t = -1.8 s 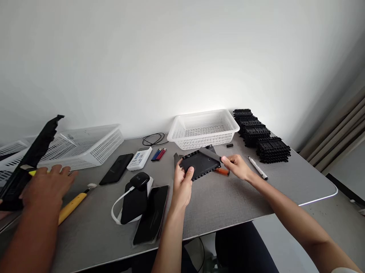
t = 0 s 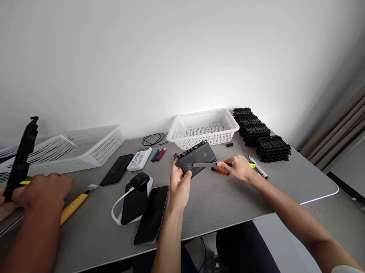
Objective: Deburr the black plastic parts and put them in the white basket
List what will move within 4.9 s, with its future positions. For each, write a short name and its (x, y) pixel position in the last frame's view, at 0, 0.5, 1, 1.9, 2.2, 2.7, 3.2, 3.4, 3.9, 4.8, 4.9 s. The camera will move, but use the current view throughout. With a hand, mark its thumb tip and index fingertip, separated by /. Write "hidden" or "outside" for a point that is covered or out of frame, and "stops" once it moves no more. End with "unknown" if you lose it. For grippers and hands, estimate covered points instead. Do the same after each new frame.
black plastic plate with toothed edges: (196, 158) (198, 160) (192, 166) (192, 163) (208, 164) (211, 162) (204, 171) (202, 171) (197, 173) stops
metal file with black and yellow handle: (221, 165) (220, 166) (221, 165) (223, 159) (220, 163) (230, 161) (226, 173) (225, 170) (217, 167) stops
left hand: (194, 170)/(184, 153) (193, 171)/(184, 153) (186, 166)/(184, 160) (191, 166)/(183, 163) (214, 173)/(207, 167) (215, 176)/(210, 163) (204, 173)/(193, 166) (199, 173)/(188, 169) (196, 174)/(181, 171) (193, 175)/(174, 176) (195, 175)/(176, 177)
right hand: (217, 164)/(226, 173) (216, 165)/(227, 174) (217, 163)/(231, 172) (221, 158)/(226, 168) (219, 169)/(209, 168) (222, 166)/(224, 170) (220, 176)/(209, 172) (219, 175)/(209, 165) (217, 165)/(224, 170) (219, 164)/(227, 168) (216, 167)/(226, 171)

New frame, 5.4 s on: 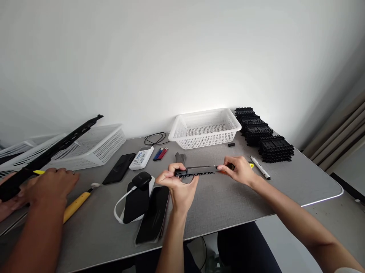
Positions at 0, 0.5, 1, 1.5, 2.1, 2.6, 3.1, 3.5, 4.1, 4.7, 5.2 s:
black plastic plate with toothed edges: (195, 174) (197, 172) (207, 159) (194, 168) (201, 170) (201, 171) (201, 171) (191, 167) (192, 167) (202, 170) (207, 169)
metal file with black and yellow handle: (218, 166) (224, 160) (234, 152) (220, 162) (221, 169) (222, 170) (221, 171) (231, 154) (229, 163) (240, 172) (240, 172)
left hand: (193, 176)/(174, 178) (194, 174)/(186, 178) (212, 180)/(190, 152) (197, 170)/(185, 165) (197, 174)/(193, 171) (197, 175)/(191, 172) (196, 174)/(191, 171) (190, 171)/(180, 165) (187, 167)/(180, 161) (194, 173)/(190, 168) (195, 166)/(192, 156)
right hand: (218, 168)/(228, 171) (221, 158)/(219, 168) (223, 157)/(223, 158) (216, 169)/(219, 169) (218, 168)/(232, 175) (218, 168)/(230, 176) (219, 168)/(231, 175) (230, 150)/(237, 162) (230, 166)/(228, 169) (219, 158)/(212, 165) (214, 168)/(210, 160)

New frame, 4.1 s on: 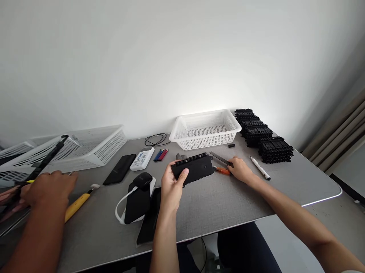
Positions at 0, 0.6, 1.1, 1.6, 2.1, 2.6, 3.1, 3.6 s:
black plastic plate with toothed edges: (193, 168) (203, 170) (208, 170) (203, 168) (204, 167) (214, 167) (205, 158) (200, 154)
metal file with black and yellow handle: (230, 164) (241, 172) stops
left hand: (188, 167)/(182, 162) (195, 173)/(191, 169) (196, 166)/(194, 156) (195, 165)/(191, 159) (208, 176)/(205, 163) (212, 179)/(207, 160) (193, 167)/(197, 158) (198, 170)/(191, 159)
right hand: (230, 167)/(228, 169) (220, 158)/(213, 165) (215, 168)/(211, 160) (216, 170)/(214, 161) (216, 171)/(217, 160) (219, 165)/(222, 161) (216, 162)/(218, 158) (209, 159)/(215, 155)

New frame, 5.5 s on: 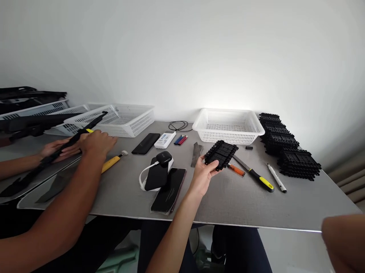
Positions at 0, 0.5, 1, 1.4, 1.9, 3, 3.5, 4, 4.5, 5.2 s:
black plastic plate with toothed edges: (220, 155) (205, 154) (212, 153) (231, 162) (232, 168) (237, 156) (233, 158) stops
gray sandpaper strip: (196, 154) hidden hidden hidden (247, 170) (248, 146) (247, 145) (239, 152) (235, 151) (235, 151)
left hand: (219, 161)/(211, 156) (212, 163)/(203, 157) (219, 165)/(207, 159) (236, 173)/(220, 157) (236, 167)/(230, 160) (229, 139)/(242, 143) (223, 143)/(238, 145) stops

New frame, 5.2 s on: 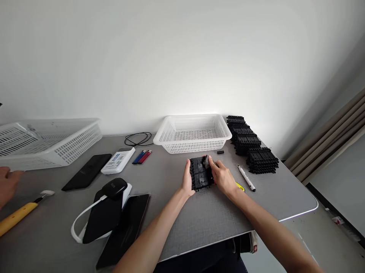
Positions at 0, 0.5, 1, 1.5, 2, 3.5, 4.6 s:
black plastic plate with toothed edges: (201, 172) (200, 174) (199, 173) (200, 173) (201, 174) (191, 168) (206, 175)
gray sandpaper strip: (206, 162) (206, 163) (206, 163) (206, 162) (212, 162) (205, 174) (207, 164)
left hand: (190, 159)/(205, 158) (190, 159)/(205, 157) (188, 159)/(203, 156) (189, 159)/(204, 157) (189, 159)/(205, 158) (178, 157)/(193, 154) (196, 162)/(210, 158)
right hand: (214, 170)/(208, 158) (213, 173)/(208, 160) (213, 170)/(208, 158) (213, 172)/(207, 157) (217, 168)/(212, 156) (212, 177)/(205, 171) (213, 170)/(207, 160)

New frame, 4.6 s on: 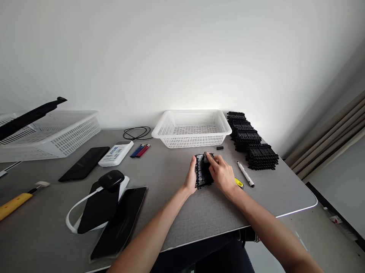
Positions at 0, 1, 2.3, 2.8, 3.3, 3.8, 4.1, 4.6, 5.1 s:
black plastic plate with toothed edges: (204, 170) (195, 164) (199, 167) (202, 168) (194, 163) (204, 168) (193, 163) (203, 170) (193, 163)
gray sandpaper strip: (205, 159) (204, 170) (206, 159) (197, 164) (198, 180) (200, 162) (193, 179) (200, 160) (192, 183)
left hand: (195, 156)/(208, 153) (181, 152)/(199, 151) (187, 154)/(204, 153) (189, 155)/(205, 154) (179, 152)/(197, 153) (193, 157)/(208, 156) (178, 153)/(196, 150) (193, 155)/(208, 154) (178, 152)/(197, 150)
right hand: (212, 165)/(206, 154) (207, 172)/(204, 170) (210, 167)/(204, 160) (202, 174)/(195, 164) (202, 179)/(195, 178) (203, 169)/(197, 158) (200, 181)/(188, 178) (206, 169)/(200, 154) (198, 187)/(188, 180)

